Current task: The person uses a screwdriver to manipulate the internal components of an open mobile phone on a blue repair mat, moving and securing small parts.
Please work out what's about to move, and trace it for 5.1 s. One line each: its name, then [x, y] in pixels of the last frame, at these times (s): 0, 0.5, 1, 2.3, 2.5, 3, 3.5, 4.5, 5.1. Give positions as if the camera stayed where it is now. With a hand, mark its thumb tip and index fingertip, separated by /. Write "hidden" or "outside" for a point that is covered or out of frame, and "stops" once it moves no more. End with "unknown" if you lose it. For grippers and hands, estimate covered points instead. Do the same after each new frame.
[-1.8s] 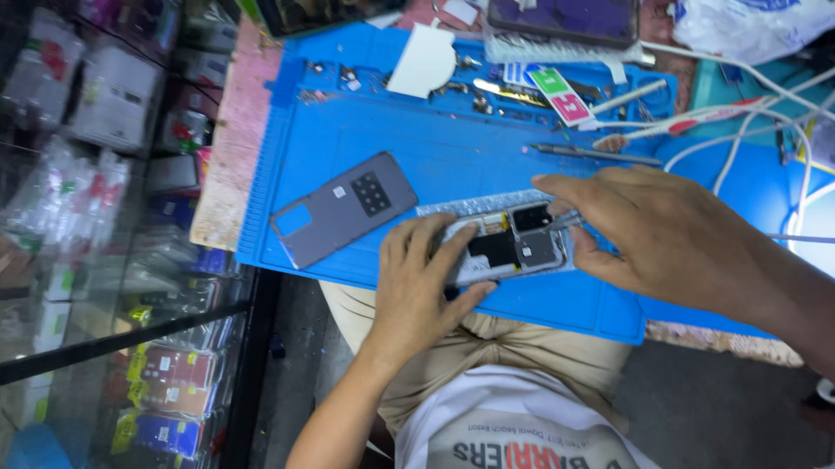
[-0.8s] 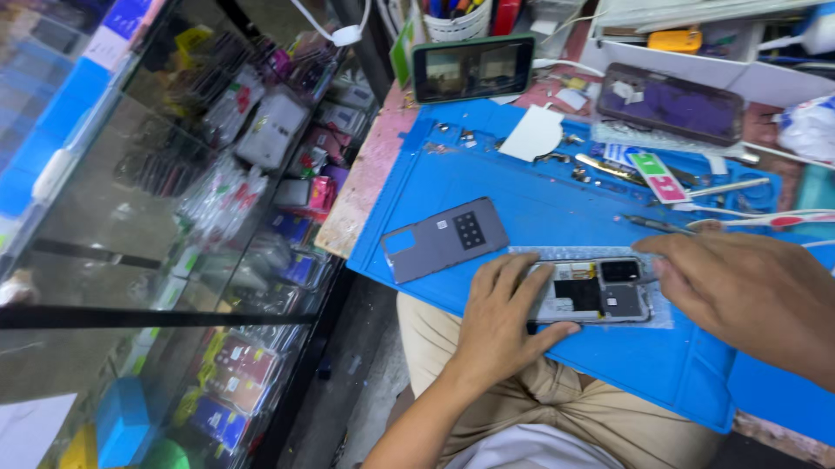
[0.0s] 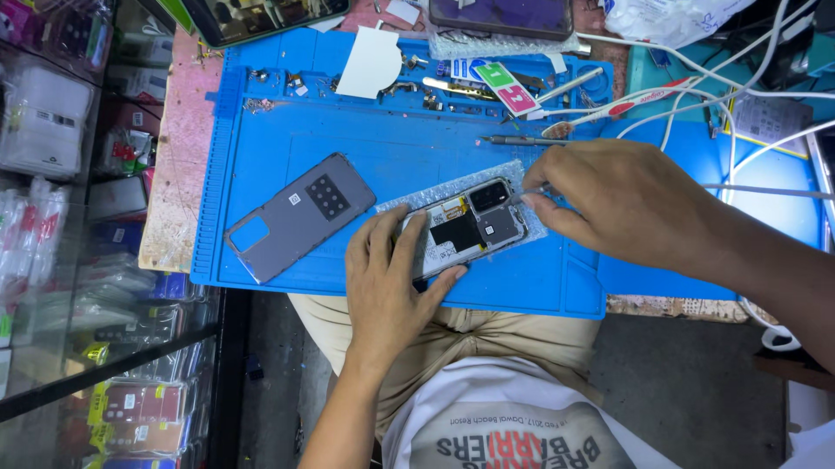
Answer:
silver screwdriver with red cap: [540, 190] [520, 203] [536, 194] [513, 197] [499, 202] [492, 194] [500, 196] hidden [508, 194]
left hand: [460, 273]/[418, 216] [460, 240]/[453, 223] [464, 263]/[455, 252] [224, 186]/[226, 167] [304, 206]/[310, 191] [468, 265]/[461, 227] [466, 260]/[458, 224] [400, 80]/[334, 18] [449, 206]/[441, 196]
right hand: [534, 208]/[542, 187] [523, 215]/[540, 184] [520, 215]/[534, 192] [496, 213]/[509, 189] [494, 224]/[504, 201] [498, 218]/[505, 191] [511, 206]/[499, 180] [498, 219]/[519, 205] [511, 205]/[492, 177]

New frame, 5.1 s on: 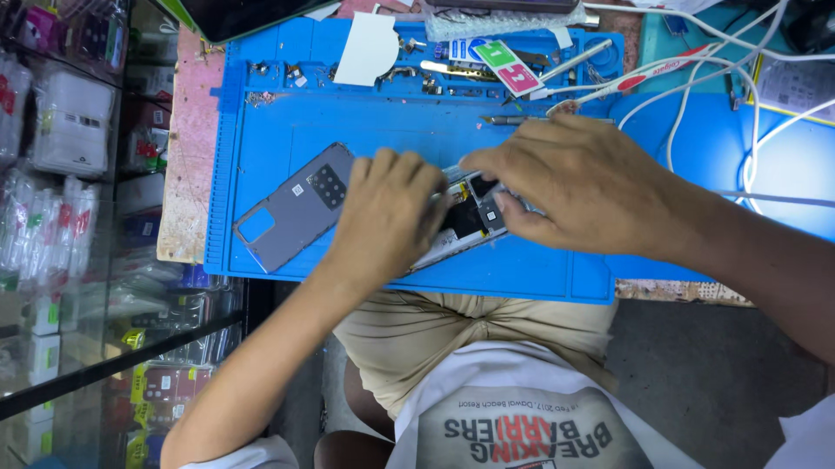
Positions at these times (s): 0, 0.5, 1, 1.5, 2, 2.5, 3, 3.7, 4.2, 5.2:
silver screwdriver with red cap: [501, 186] [496, 194] [546, 195] [539, 195] [522, 190] [519, 189] [530, 171] [531, 192] [500, 206] [497, 201]
open phone with exposed battery: [446, 224] [446, 218] [454, 214] [454, 212] [427, 217] [428, 210] [433, 211] [438, 206] [434, 209] [426, 216]
left hand: [446, 199]/[437, 189] [465, 222]/[461, 199] [468, 252]/[471, 211] [467, 252]/[470, 211] [451, 253]/[454, 208] [459, 245]/[411, 186] [463, 244]/[409, 190] [467, 243]/[412, 185] [465, 245]/[409, 188] [465, 248]/[408, 192]
right hand: [505, 198]/[483, 169] [489, 213]/[510, 191] [550, 211]/[564, 192] [529, 211]/[547, 195] [533, 208]/[507, 167] [524, 193]/[523, 155] [529, 180]/[520, 144] [530, 211]/[538, 191] [509, 233]/[522, 210] [497, 222]/[489, 186]

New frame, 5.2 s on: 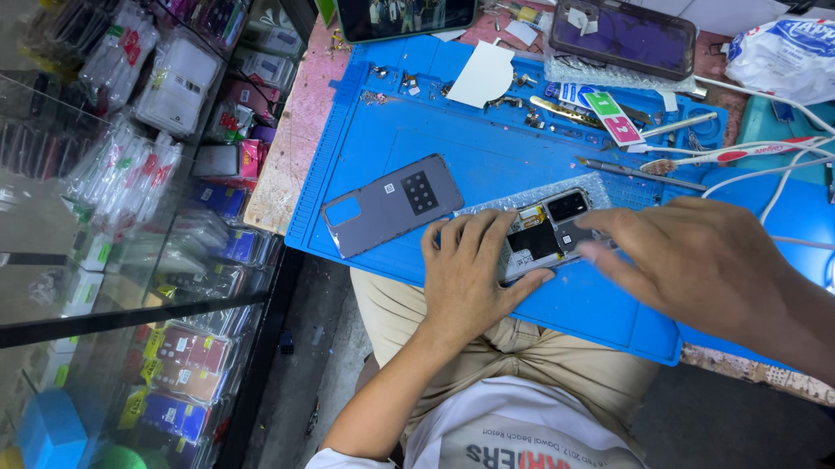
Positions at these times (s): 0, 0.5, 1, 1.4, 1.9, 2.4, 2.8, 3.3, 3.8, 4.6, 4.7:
silver screwdriver with red cap: [600, 240] [598, 247] [602, 255] [653, 246] [655, 247] [663, 241] [671, 238] [651, 241] [646, 242] [668, 237] [669, 241]
open phone with exposed battery: [527, 238] [529, 240] [538, 239] [543, 238] [542, 237] [545, 233] [549, 232] [550, 234] [533, 239] [562, 236] [562, 236]
left hand: [550, 278]/[509, 213] [552, 279]/[513, 214] [553, 277]/[516, 214] [554, 279]/[518, 215] [559, 266]/[560, 254] [549, 275]/[546, 266] [551, 273]/[546, 264] [553, 273]/[548, 265] [370, 154]/[362, 153] [556, 271]/[562, 225] [574, 279]/[583, 230]
right hand: [595, 260]/[594, 224] [604, 258]/[600, 225] [610, 277]/[622, 256] [658, 266]/[674, 252] [658, 262]/[682, 241] [660, 258]/[679, 244] [647, 253]/[652, 216] [644, 246]/[655, 220] [644, 240]/[646, 220] [670, 253]/[673, 223] [664, 250]/[671, 230]

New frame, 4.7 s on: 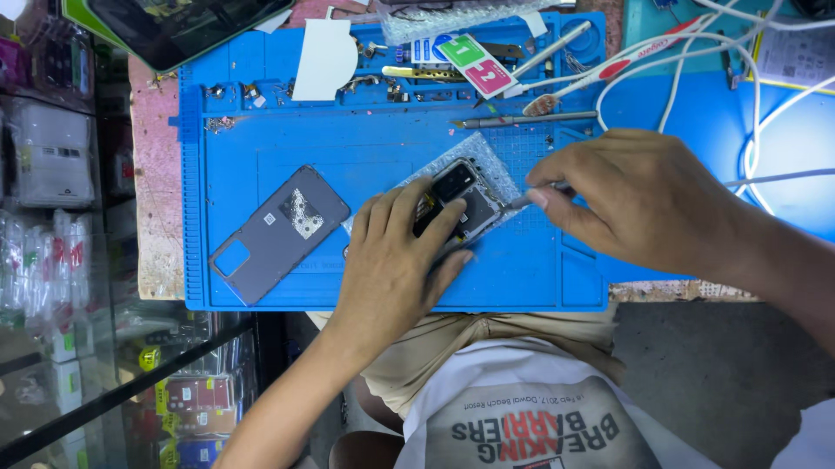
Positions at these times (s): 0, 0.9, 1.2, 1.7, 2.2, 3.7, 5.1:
silver screwdriver with red cap: [541, 194] [589, 174] [529, 171] [507, 174] [506, 123] hidden [597, 163]
open phone with exposed battery: [432, 223] [428, 223] [418, 221] [410, 223] [391, 233] [443, 225] [460, 235]
bubble wrap sheet: [437, 164] [437, 164] [437, 164] [437, 164] [437, 164] [390, 145] [468, 182]
left hand: [467, 258]/[459, 205] [458, 230]/[450, 220] [455, 257]/[445, 238] [464, 274]/[453, 252] [376, 253]/[367, 240] [404, 241]/[470, 167] [439, 281]/[450, 202]
right hand: [540, 204]/[540, 181] [594, 178]/[615, 147] [504, 190]/[516, 160] [497, 189]/[507, 182] [502, 145]/[498, 117] [524, 181]/[522, 144] [576, 166]/[593, 141]

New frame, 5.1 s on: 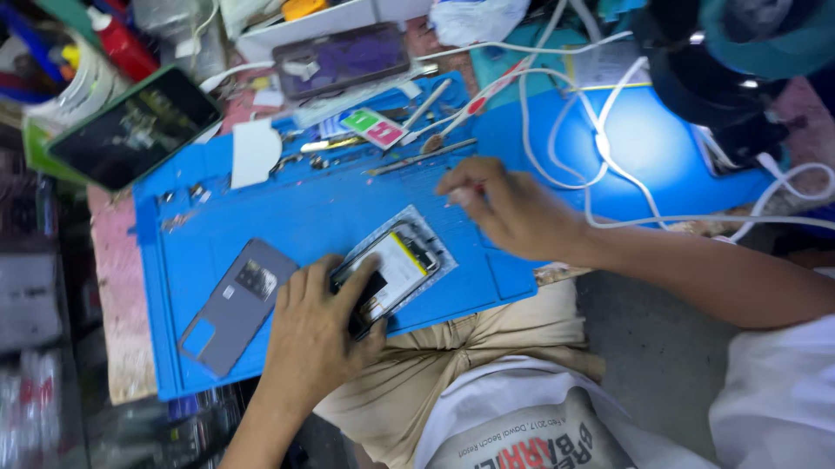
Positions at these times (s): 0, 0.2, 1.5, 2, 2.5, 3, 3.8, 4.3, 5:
silver screwdriver with red cap: [472, 191] [459, 212] hidden [357, 224] [358, 238] [359, 253] [386, 226] [404, 207] [352, 228]
open phone with exposed battery: [381, 278] [347, 293] [337, 294] [337, 292] [338, 290] [345, 300] [338, 305] [333, 292] [319, 297]
bubble wrap sheet: [381, 232] [351, 247] [334, 249] stops
left hand: [381, 324]/[368, 253] [382, 322]/[365, 264] [385, 319]/[362, 267] [385, 317]/[364, 266] [385, 312]/[365, 264] [382, 263]/[362, 238] [380, 265]/[357, 234] [378, 283]/[366, 266] [373, 287]/[358, 263]
right hand: [458, 198]/[463, 176] [449, 219]/[458, 189] [371, 246]/[327, 201] [372, 232]/[331, 206] [355, 237]/[343, 212] [366, 245]/[333, 218] [400, 231]/[403, 198] [401, 217]/[411, 188] [347, 221]/[313, 199]

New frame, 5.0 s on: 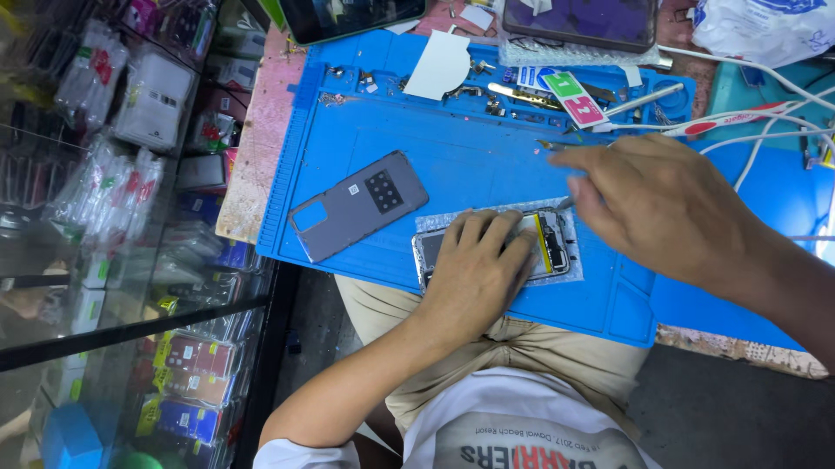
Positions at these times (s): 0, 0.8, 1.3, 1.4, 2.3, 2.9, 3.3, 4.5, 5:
silver screwdriver with red cap: [574, 199] [586, 210] [599, 199] [595, 204] [583, 204] [587, 208] [604, 208] [565, 222] [575, 214]
open phone with exposed battery: [492, 249] [509, 258] [493, 267] [493, 265] [494, 261] [507, 265] [502, 259] [484, 259] [488, 260]
left hand: [531, 263]/[529, 233] [548, 235]/[550, 215] [540, 222]/[539, 219] [538, 215]/[537, 214] [315, 145]/[303, 142] [512, 263]/[498, 215] [539, 300]/[529, 225] [545, 288]/[524, 212] [550, 288]/[518, 213]
right hand: [567, 190]/[553, 152] [584, 198]/[596, 170] [596, 196]/[602, 167] [594, 204]/[594, 168] [574, 205]/[578, 169] [584, 224]/[593, 194] [604, 221]/[622, 186] [574, 233]/[543, 166] [575, 222]/[557, 169]

